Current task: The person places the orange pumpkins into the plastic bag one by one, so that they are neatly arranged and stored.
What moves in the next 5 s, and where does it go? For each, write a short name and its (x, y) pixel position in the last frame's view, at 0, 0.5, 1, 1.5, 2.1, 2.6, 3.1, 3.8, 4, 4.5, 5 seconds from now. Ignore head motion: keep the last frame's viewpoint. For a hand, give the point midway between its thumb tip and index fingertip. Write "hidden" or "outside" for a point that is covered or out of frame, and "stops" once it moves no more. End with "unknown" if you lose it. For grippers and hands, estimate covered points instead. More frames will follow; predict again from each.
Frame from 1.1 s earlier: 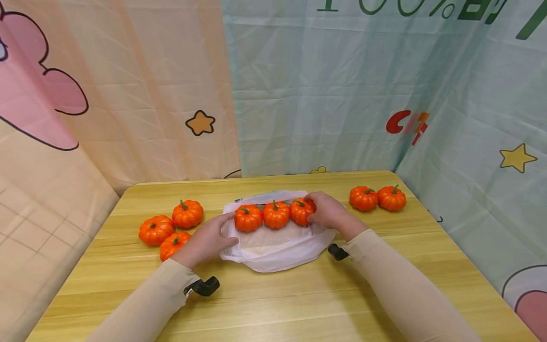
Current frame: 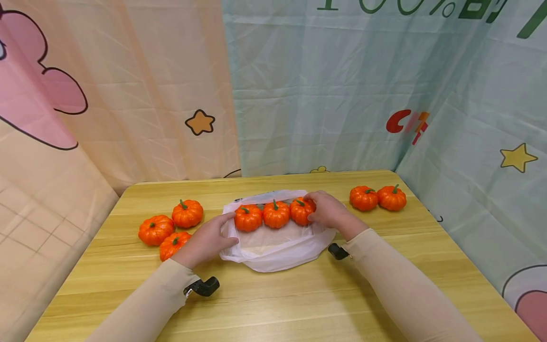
right hand: (305, 209) (305, 206) (315, 193) (350, 178) (362, 182) (362, 189) (362, 193) (363, 195) stops

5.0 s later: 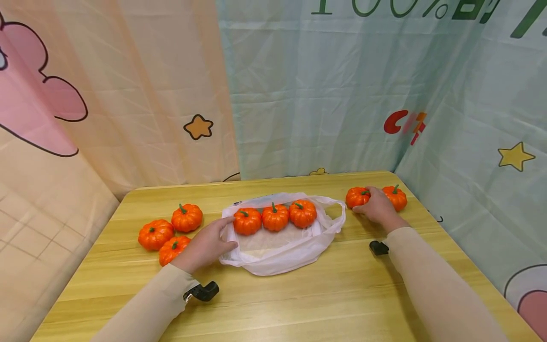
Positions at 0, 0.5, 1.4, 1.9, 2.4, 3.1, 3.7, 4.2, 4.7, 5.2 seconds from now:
small orange pumpkin: (358, 199) (358, 198) (358, 198) (359, 178) (313, 175) (256, 203) (251, 226) (253, 240) (253, 244) (254, 245)
right hand: (361, 199) (360, 199) (361, 199) (359, 178) (313, 175) (255, 203) (251, 230) (252, 241) stops

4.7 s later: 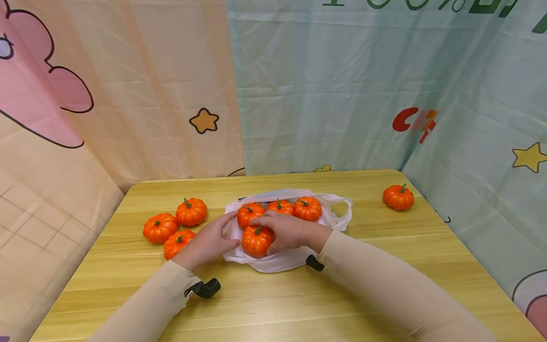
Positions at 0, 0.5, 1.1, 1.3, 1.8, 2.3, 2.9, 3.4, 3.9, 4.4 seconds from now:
right hand: (256, 241) (257, 242) (257, 242) (257, 242) (257, 241) (258, 240) (282, 205) (343, 173) (382, 173) (400, 182)

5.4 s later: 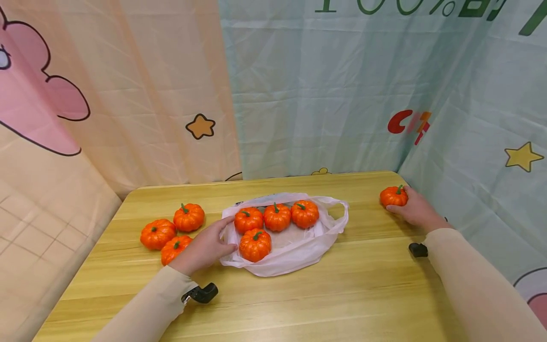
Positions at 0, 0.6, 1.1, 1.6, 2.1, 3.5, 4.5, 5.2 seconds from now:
small orange pumpkin: (394, 198) (394, 197) (394, 197) (394, 197) (394, 197) (368, 175) (315, 188) (294, 206)
right hand: (397, 197) (395, 196) (396, 196) (396, 196) (396, 197) (367, 173) (312, 187) (290, 206)

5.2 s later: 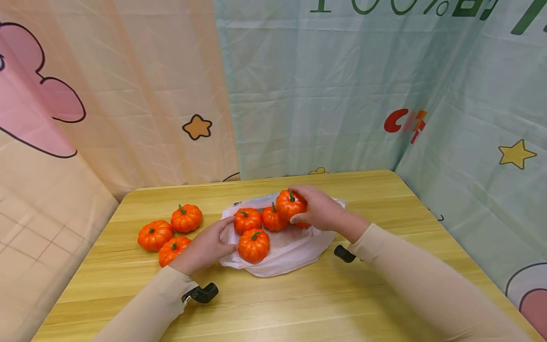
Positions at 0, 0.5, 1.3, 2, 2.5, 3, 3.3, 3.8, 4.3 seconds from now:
small orange pumpkin: (291, 205) (284, 221) (283, 238) stops
right hand: (288, 205) (279, 222) (280, 239) stops

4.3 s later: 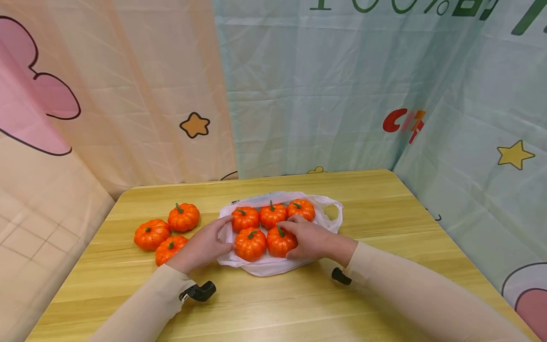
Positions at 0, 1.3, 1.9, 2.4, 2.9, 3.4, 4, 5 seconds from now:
small orange pumpkin: (170, 250) (170, 250) (170, 250) (176, 250) (176, 250) (176, 249) (176, 249) (185, 231)
white plastic bag: (276, 260) (276, 260) (276, 260) (276, 260) (276, 260) (275, 236) stops
left hand: (232, 232) (202, 226) (179, 240) (177, 248) (177, 250) (178, 250) (178, 250) (188, 229)
right hand: (280, 242) (313, 208) (327, 205) (326, 207) (322, 206) (324, 206) stops

